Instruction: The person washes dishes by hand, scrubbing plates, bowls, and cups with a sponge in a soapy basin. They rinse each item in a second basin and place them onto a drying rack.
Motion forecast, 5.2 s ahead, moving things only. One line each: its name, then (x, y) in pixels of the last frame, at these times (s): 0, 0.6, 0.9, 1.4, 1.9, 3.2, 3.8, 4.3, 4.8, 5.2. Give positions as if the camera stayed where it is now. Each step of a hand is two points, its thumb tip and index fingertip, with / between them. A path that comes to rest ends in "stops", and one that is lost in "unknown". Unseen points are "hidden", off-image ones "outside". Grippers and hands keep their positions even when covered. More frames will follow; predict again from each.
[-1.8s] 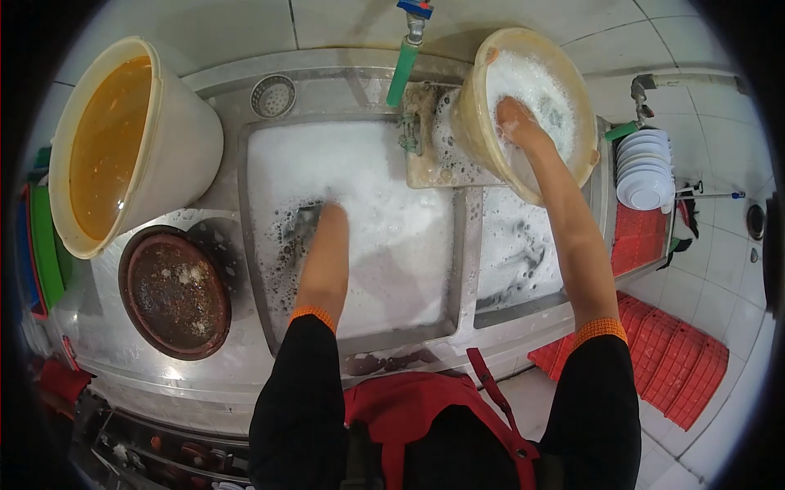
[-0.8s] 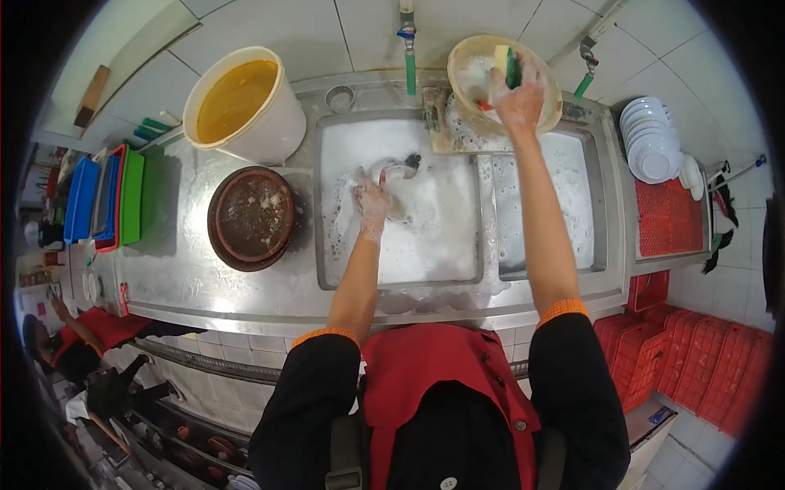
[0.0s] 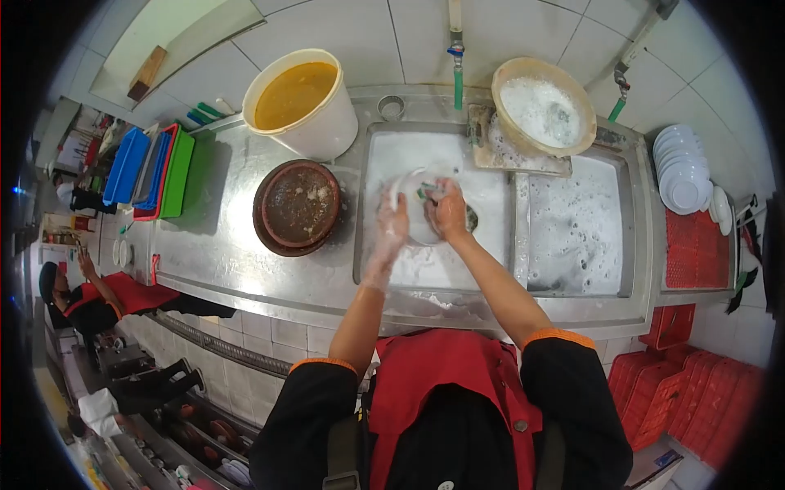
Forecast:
yellow and green sponge: (428, 192) (477, 193) (524, 220) (590, 236) (519, 103) (413, 170) (448, 203) (467, 175) (480, 189) (489, 198)
white bowl: (415, 206) (451, 198) (481, 209) (573, 240) (555, 235) hidden hidden hidden hidden hidden
white bowl: hidden hidden hidden hidden hidden (401, 204) (442, 224) (449, 208) (421, 169) (454, 193)
left hand: (399, 192)/(390, 181) (452, 196)/(456, 187) (468, 218)/(463, 207) (415, 241)/(405, 232) (431, 264)/(424, 256) (393, 191)/(371, 178) (422, 193)/(415, 183) (417, 201)/(421, 190) (403, 197)/(381, 180) (413, 205)/(401, 169)
right hand: (418, 204)/(422, 195) (475, 172)/(457, 168) (510, 225)/(529, 209) (591, 248)/(595, 227) (520, 109)/(525, 95) (416, 193)/(413, 188) (439, 203)/(444, 202) (461, 161)/(454, 153) (441, 194)/(443, 181) (473, 201)/(477, 189)

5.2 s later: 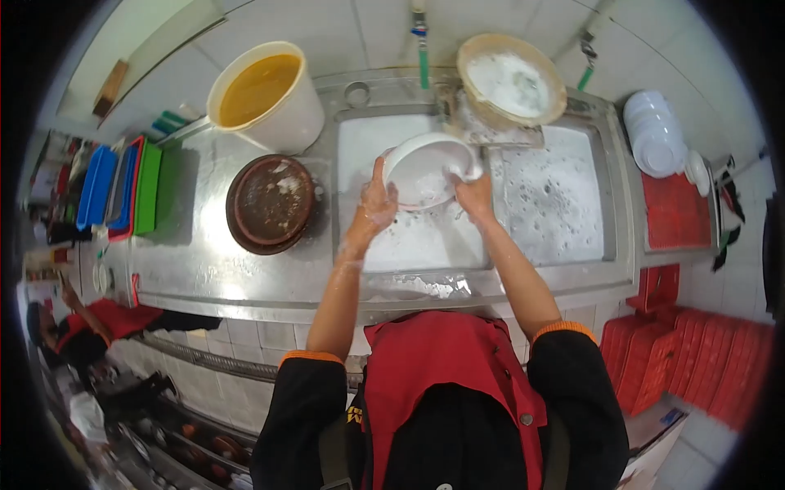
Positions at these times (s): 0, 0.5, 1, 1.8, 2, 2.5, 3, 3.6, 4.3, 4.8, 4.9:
yellow and green sponge: (465, 173) (577, 199) (586, 179) (500, 82) (509, 57) (487, 104) (460, 160) (457, 198) (568, 202) (500, 83) (505, 84)
white bowl: (429, 171) (535, 195) (553, 211) hidden hidden hidden hidden hidden hidden hidden hidden
white bowl: hidden hidden hidden hidden (363, 205) (407, 176) (418, 190) (422, 212) (553, 215) hidden hidden
left hand: (389, 186)/(374, 150) (432, 227)/(432, 200) (388, 218)/(378, 218) (373, 204)/(374, 213) (343, 194)/(351, 199) (380, 170)/(385, 175) (382, 176)/(416, 175) (393, 194)/(400, 191) (378, 227)/(372, 227) (398, 240)/(393, 239) (402, 240)/(398, 238)
right hand: (449, 177)/(453, 165) (565, 204)/(578, 188) (581, 178)/(587, 170) (499, 92)/(498, 82) (500, 78)/(501, 56) (432, 153)/(421, 153) (462, 150)/(451, 146) (439, 205)/(450, 191) (569, 214)/(580, 200) (501, 89)/(510, 79) (500, 97)/(500, 95)

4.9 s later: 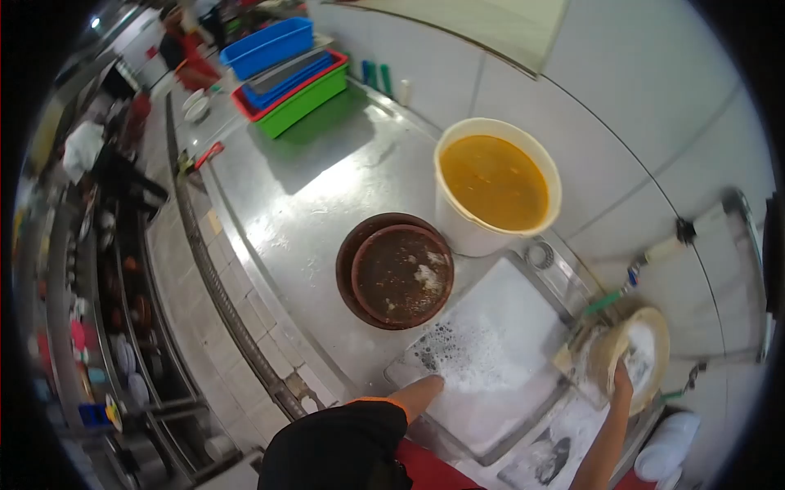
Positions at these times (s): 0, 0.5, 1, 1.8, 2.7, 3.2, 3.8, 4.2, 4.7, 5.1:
yellow and green sponge: (627, 356) (634, 362) (661, 359) (496, 373) (546, 433) (569, 466) (619, 348) (633, 348) (527, 343) (501, 355)
white bowl: hidden hidden hidden (491, 362) (521, 391) (555, 456) (531, 459) stops
white bowl: hidden hidden hidden hidden hidden hidden hidden hidden (522, 346) (511, 366)
left hand: (443, 377)/(440, 371) (456, 390)/(456, 385) (472, 380)/(475, 369) (499, 357)/(490, 337) (492, 385)/(494, 368) (434, 362)/(437, 346) (441, 370)/(449, 351) (461, 383)/(469, 369) (519, 347)/(518, 322) (510, 346)/(507, 324)
right hand: (613, 358)/(614, 352) (625, 359)/(618, 359) (655, 361)/(657, 354) (485, 369)/(493, 362) (538, 433)/(558, 426) (563, 473)/(578, 464) (612, 352)/(627, 343) (624, 357)/(633, 348) (532, 355)/(536, 342) (498, 359)/(503, 352)

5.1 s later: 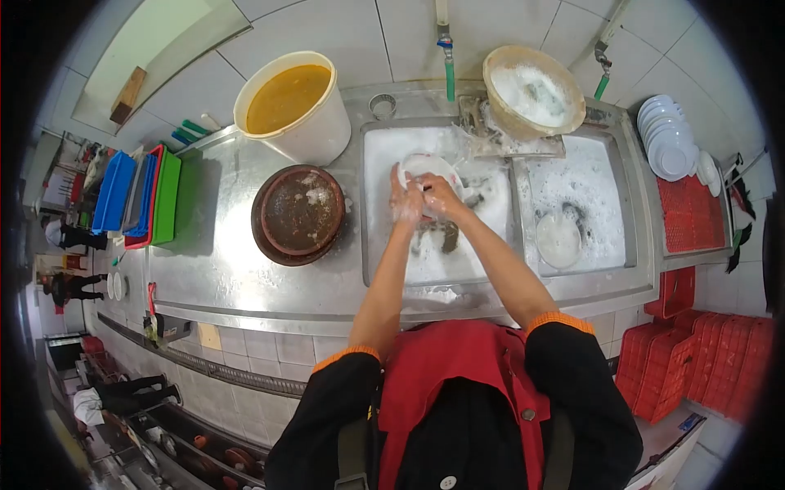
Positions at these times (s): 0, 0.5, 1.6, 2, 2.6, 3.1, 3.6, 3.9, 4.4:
yellow and green sponge: (421, 186) hidden hidden (532, 90) (531, 99) (502, 129) (465, 169) (502, 181) (563, 206)
white bowl: (430, 184) (455, 186) (587, 206) hidden hidden hidden hidden hidden hidden
white bowl: hidden hidden hidden hidden hidden (395, 182) (431, 199) (455, 194) (530, 196)
left hand: (407, 171)/(394, 163) (451, 191)/(445, 180) (432, 244)/(424, 233) (440, 236)/(431, 224) (423, 208)/(410, 192) (388, 187)/(373, 179) (402, 190)/(405, 182) (444, 184)/(442, 185) (452, 220)/(450, 209)
right hand: (421, 191)/(420, 184) (465, 155)/(449, 152) (598, 194)/(609, 189) (537, 91)/(544, 81) (532, 95)/(538, 85) (408, 202)/(407, 187) (457, 177)/(453, 155) (458, 184)/(439, 183) (561, 207)/(569, 186)

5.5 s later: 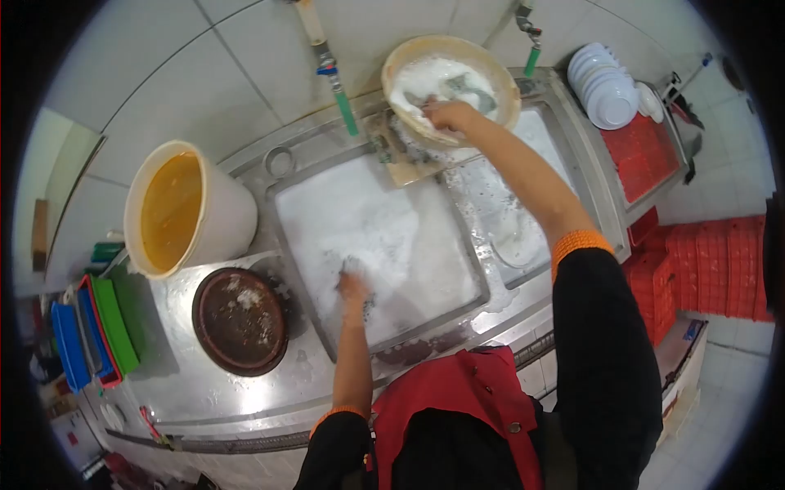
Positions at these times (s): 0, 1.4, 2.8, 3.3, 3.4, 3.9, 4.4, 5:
yellow and green sponge: (427, 108) (386, 233) (427, 95) (413, 91) (367, 161) (374, 279) (398, 253) (560, 243)
white bowl: hidden (357, 249) (509, 226) hidden hidden hidden hidden hidden
white plate: hidden hidden hidden (325, 243) (327, 244) (371, 237) (371, 270) (515, 225)
left hand: (366, 277)/(353, 257) (362, 241)/(364, 229) (371, 271)/(365, 268) (317, 249)/(304, 239) (304, 258)/(296, 248) (327, 260)/(331, 252) (387, 255)/(382, 242) (399, 252)/(391, 249)
right hand: (432, 124)/(415, 102) (385, 223)/(377, 214) (433, 107)/(428, 80) (410, 118)/(408, 88) (374, 172)/(369, 133) (382, 272)/(369, 255) (417, 265)/(400, 230) (551, 237)/(558, 228)

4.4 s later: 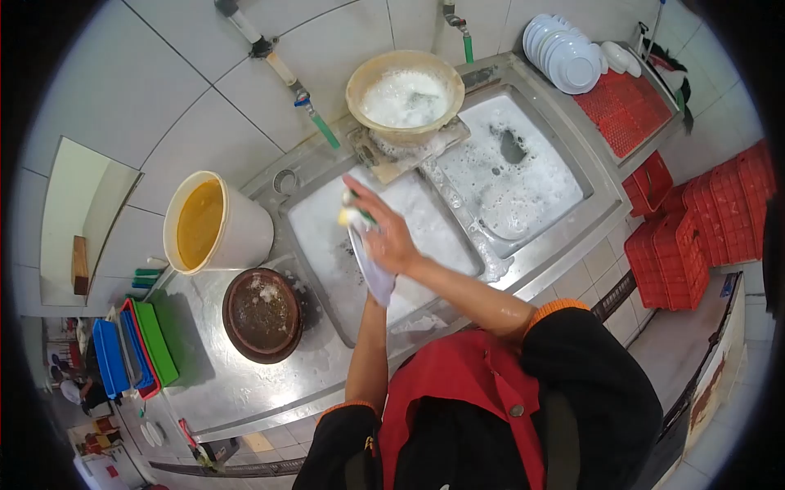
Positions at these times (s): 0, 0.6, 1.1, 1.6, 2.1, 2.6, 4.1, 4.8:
yellow and green sponge: (355, 213) (520, 192) (512, 137) (427, 159) (326, 195) (398, 221) (383, 156) (388, 231)
white plate: (372, 260) (478, 188) (482, 170) hidden hidden hidden hidden hidden
small white dish: hidden hidden hidden hidden (326, 205) (413, 233) (550, 183) (550, 183)
small white dish: hidden hidden hidden hidden hidden hidden (345, 226) (381, 252)
left hand: (376, 238)/(373, 230) (392, 239)/(387, 238) (369, 262)/(365, 261) (385, 280)/(374, 275) (317, 208)/(317, 200) (375, 232)/(379, 228) (338, 228)/(328, 220) (349, 244)/(359, 240)
right hand: (370, 219)/(354, 197) (509, 188)/(515, 179) (510, 135)/(513, 122) (404, 120)/(397, 104) (332, 197)/(335, 179) (403, 213)/(403, 224) (378, 142)/(371, 136) (378, 234)/(387, 238)

